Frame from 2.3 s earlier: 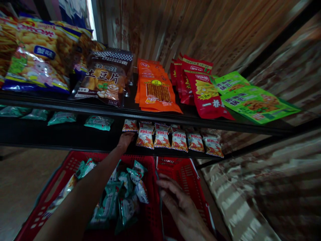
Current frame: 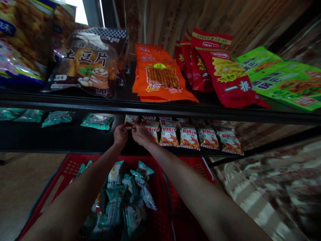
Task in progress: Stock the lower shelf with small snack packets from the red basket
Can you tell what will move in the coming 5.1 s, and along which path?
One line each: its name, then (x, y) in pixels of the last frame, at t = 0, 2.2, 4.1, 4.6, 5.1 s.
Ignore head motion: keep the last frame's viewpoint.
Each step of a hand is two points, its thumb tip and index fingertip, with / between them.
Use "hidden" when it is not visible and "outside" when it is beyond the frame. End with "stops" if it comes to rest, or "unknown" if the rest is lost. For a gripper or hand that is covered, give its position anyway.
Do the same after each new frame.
white and orange snack packet: (66, 195) (66, 195) (118, 199) (116, 208) (122, 204)
left hand: (126, 130)/(128, 126) (107, 215)/(110, 218) (112, 212)/(112, 208) (109, 234)/(109, 233) (112, 224)/(115, 218)
right hand: (135, 130)/(132, 127) outside (132, 219)/(128, 207) (131, 210)/(134, 202) outside/(124, 210)

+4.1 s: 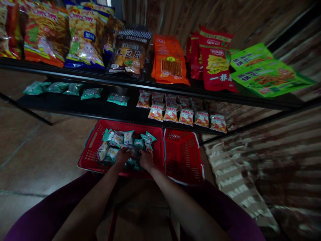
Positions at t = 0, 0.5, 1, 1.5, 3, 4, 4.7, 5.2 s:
white and orange snack packet: (131, 153) (130, 157) (135, 152) (135, 149) (144, 142) (146, 146) (153, 158) (152, 152)
left hand: (130, 153)/(130, 152) (129, 162)/(129, 162) (134, 151)/(135, 149) (133, 145)/(136, 147) (137, 134)/(136, 133) (143, 132)/(138, 133) (150, 135)/(149, 139) (158, 150)/(154, 140)
right hand: (143, 157)/(140, 152) (142, 154)/(143, 151) (146, 161)/(139, 148) (144, 163)/(137, 150) (148, 147)/(147, 141) (160, 147)/(155, 139) (166, 140)/(166, 139) (167, 137)/(167, 137)

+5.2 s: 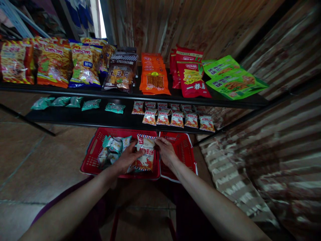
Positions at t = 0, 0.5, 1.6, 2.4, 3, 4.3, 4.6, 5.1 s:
white and orange snack packet: (145, 153) (146, 158) (142, 148) (145, 148) (140, 147) (137, 146) (142, 140) (141, 140)
right hand: (155, 139)/(156, 139) (149, 143)/(148, 143) (154, 137)/(155, 134) (149, 142)/(149, 139) (146, 147)/(144, 139) (142, 152)/(144, 150) (147, 148)/(149, 145) (146, 147)/(149, 144)

